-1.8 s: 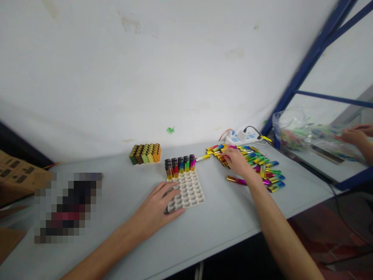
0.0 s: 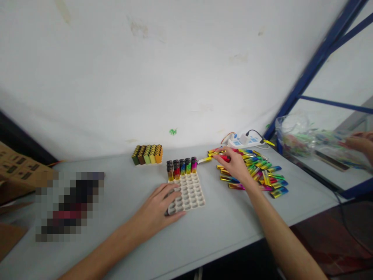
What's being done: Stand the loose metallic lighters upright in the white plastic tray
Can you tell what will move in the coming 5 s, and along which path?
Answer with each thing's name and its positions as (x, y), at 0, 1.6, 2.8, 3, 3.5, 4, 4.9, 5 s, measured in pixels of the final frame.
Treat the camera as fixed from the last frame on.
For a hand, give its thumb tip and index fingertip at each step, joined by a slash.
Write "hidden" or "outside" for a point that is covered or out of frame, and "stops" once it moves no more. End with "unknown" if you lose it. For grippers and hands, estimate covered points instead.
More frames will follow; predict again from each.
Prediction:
red-gold metallic lighter: (223, 156) hidden (181, 177) (179, 178) stops

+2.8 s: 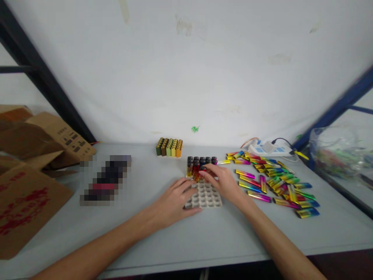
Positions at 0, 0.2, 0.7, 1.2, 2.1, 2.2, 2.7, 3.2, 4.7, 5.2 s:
purple-gold metallic lighter: hidden hidden hidden hidden (224, 158) (225, 160) (227, 165) (227, 167) (218, 168) (214, 169)
right hand: (199, 173)/(198, 172) (199, 174)/(196, 173) (193, 173)/(199, 172) (237, 167)/(236, 168) (228, 155)/(222, 152) (226, 156)/(220, 154) (222, 157)/(225, 170) (219, 164)/(222, 174) (216, 165)/(216, 170) (212, 169)/(216, 171)

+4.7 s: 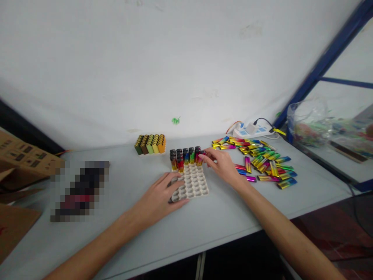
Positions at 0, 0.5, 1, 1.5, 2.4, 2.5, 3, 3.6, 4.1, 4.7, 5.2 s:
silver-gold metallic lighter: (209, 150) (209, 150) (209, 150) (209, 154) (222, 143) (219, 145) (221, 149) (219, 149) (206, 155) (174, 168) (173, 167)
right hand: (199, 155)/(202, 160) (198, 160)/(202, 161) (226, 144)/(221, 139) (210, 156)/(211, 154) (220, 145)/(222, 140) (218, 147)/(220, 140) (221, 139)/(221, 155) (219, 140)/(211, 149) (206, 151)/(207, 149) (175, 169)/(175, 165) (180, 161)/(179, 152)

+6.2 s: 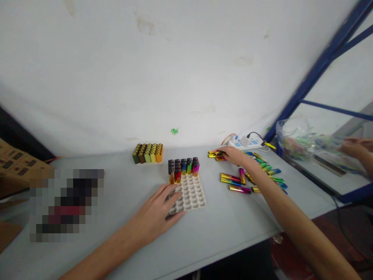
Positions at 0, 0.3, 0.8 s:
blue-gold metallic lighter: (218, 153) (220, 157) (209, 158)
right hand: (224, 155)/(217, 152) (223, 159)/(220, 159) (210, 155)/(209, 154)

